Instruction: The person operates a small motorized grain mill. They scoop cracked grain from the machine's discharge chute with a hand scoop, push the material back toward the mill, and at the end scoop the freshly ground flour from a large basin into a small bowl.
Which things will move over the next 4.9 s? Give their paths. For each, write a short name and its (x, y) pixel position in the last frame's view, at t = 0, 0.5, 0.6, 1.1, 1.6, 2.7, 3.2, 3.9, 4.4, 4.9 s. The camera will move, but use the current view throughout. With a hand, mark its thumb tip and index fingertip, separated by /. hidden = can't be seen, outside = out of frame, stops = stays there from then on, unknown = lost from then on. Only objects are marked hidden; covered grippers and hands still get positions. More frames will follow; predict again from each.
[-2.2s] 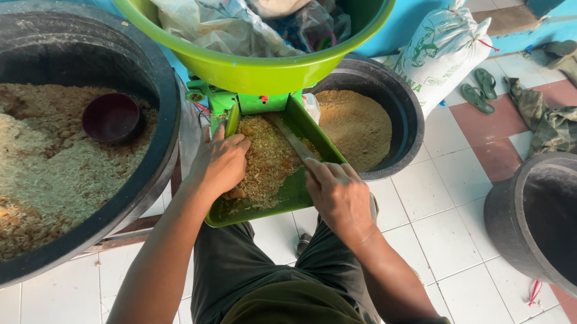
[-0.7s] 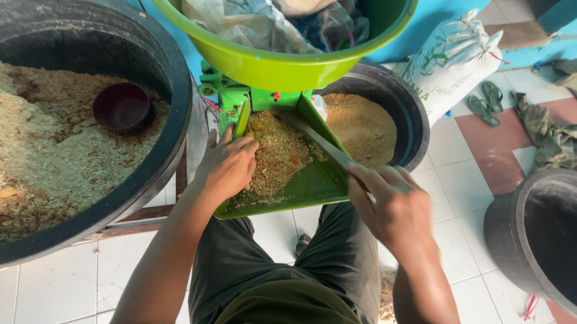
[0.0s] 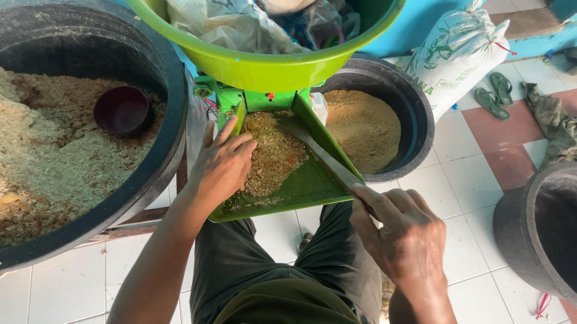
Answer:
long wooden spatula: (334, 165) (329, 170) (320, 157) (317, 156) (317, 152) (312, 174) (285, 164) (291, 154) (299, 164) (304, 153)
left hand: (246, 160)/(252, 145) (246, 156)/(250, 151) (247, 154)/(251, 147) (252, 158)/(248, 149) (243, 162)/(245, 146) (251, 170)/(242, 161) stops
right hand: (357, 203)/(358, 188) (346, 204)/(348, 190) (335, 194)/(336, 182) (325, 182)/(327, 167) (330, 178)/(332, 167) (340, 210)/(340, 193) (303, 193)/(305, 182) (311, 179)/(317, 176) (307, 179)/(313, 177) (321, 170)/(332, 172)

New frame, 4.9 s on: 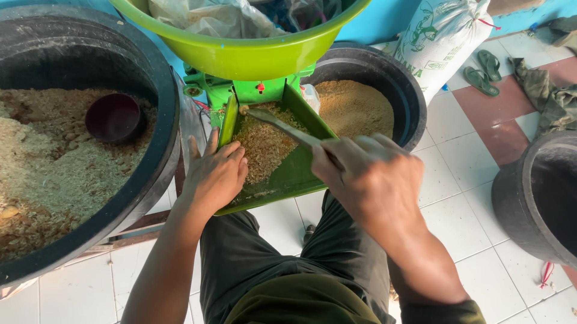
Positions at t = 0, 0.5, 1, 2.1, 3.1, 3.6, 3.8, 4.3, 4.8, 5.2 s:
long wooden spatula: (298, 135) (285, 123) (293, 133) (282, 148) (279, 144) (321, 148) (316, 142) (310, 137) (295, 167) (274, 145)
left hand: (243, 162)/(240, 151) (244, 162)/(241, 152) (244, 162)/(240, 152) (240, 170)/(238, 157) (240, 173)/(243, 155) (247, 138)/(252, 135) (244, 148)/(249, 133) (241, 167)/(241, 149) (236, 166)/(240, 152) (236, 166)/(241, 153)
right hand: (315, 149)/(327, 151) (299, 126)/(314, 134) (310, 146)/(319, 145) (298, 170)/(305, 166) (291, 168)/(295, 157) (345, 173)/(346, 164) (339, 167)/(343, 161) (327, 157)/(330, 151) (333, 201)/(338, 198) (287, 175)/(295, 169)

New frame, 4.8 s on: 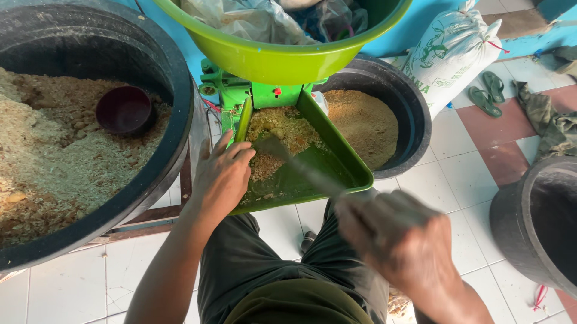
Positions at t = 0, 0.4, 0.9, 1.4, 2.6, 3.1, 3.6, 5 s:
long wooden spatula: (311, 174) (291, 151) (312, 149) (325, 147) (305, 148) (309, 137) (294, 182) (317, 137)
left hand: (247, 167)/(251, 154) (246, 168)/(252, 155) (258, 175)/(258, 170) (255, 168)/(254, 172) (252, 141)/(251, 143) (251, 153)/(256, 139) (233, 162)/(235, 140) (259, 172)/(264, 157)
right hand: (347, 210)/(352, 207) (302, 181)/(310, 176) (341, 183)/(346, 177) (342, 173)/(347, 167) (324, 178)/(328, 171) (321, 160)/(325, 154) (315, 213)/(316, 198) (331, 162)/(337, 156)

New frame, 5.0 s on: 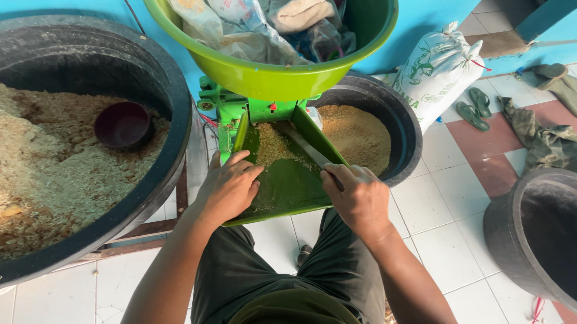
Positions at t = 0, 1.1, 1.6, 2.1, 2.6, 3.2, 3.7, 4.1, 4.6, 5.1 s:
long wooden spatula: (310, 150) (324, 194) (315, 159) (333, 167) (321, 159) (297, 177) (299, 153) (326, 171) (302, 176) (305, 194)
left hand: (254, 184)/(260, 169) (250, 187)/(252, 178) (250, 188)/(254, 179) (252, 190)/(256, 178) (251, 187)/(253, 181) (246, 176)/(242, 148) (246, 180)/(248, 157) (247, 182)/(249, 160) stops
right hand: (324, 174)/(330, 168) (356, 223)/(358, 211) (339, 185)/(344, 179) (363, 202)/(366, 191) (343, 184)/(348, 178) (320, 198)/(325, 194) (311, 177)/(317, 173) (344, 201)/(350, 197) (322, 198)/(326, 193) (336, 225)/(341, 217)

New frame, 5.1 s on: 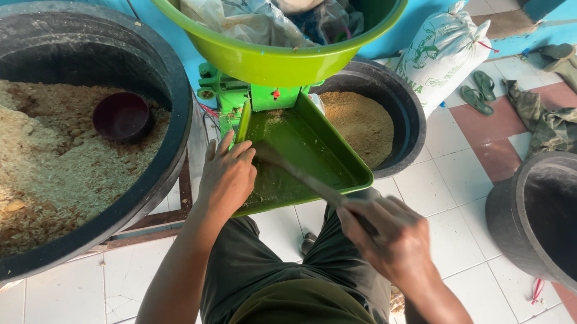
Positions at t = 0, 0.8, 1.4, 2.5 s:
long wooden spatula: (312, 182) (302, 155) (313, 149) (390, 162)
left hand: (250, 167)/(251, 151) (251, 168)/(252, 150) (252, 166)/(254, 151) (294, 129)/(306, 118)
right hand: (345, 213)/(349, 204) (326, 177)/(332, 172) (336, 172)/(341, 165) (444, 217)/(458, 208)

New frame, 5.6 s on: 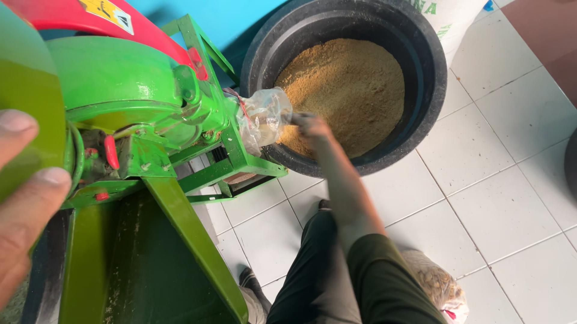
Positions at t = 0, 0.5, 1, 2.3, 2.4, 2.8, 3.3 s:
long wooden spatula: (298, 120) (355, 119) (313, 154) (320, 151) (318, 150) (326, 132) (304, 140)
left hand: (58, 172)/(21, 120) (66, 171)/(48, 109) (259, 317)/(264, 291) (272, 298)/(272, 293) (271, 296)/(272, 291) (268, 303)/(275, 285) (257, 322)/(250, 289)
right hand: (290, 109)/(288, 109) (389, 116)/(388, 114) (333, 159)/(332, 155) (332, 148)/(330, 151) (331, 147)/(328, 149) (336, 148)/(341, 139) (297, 157)/(303, 154)

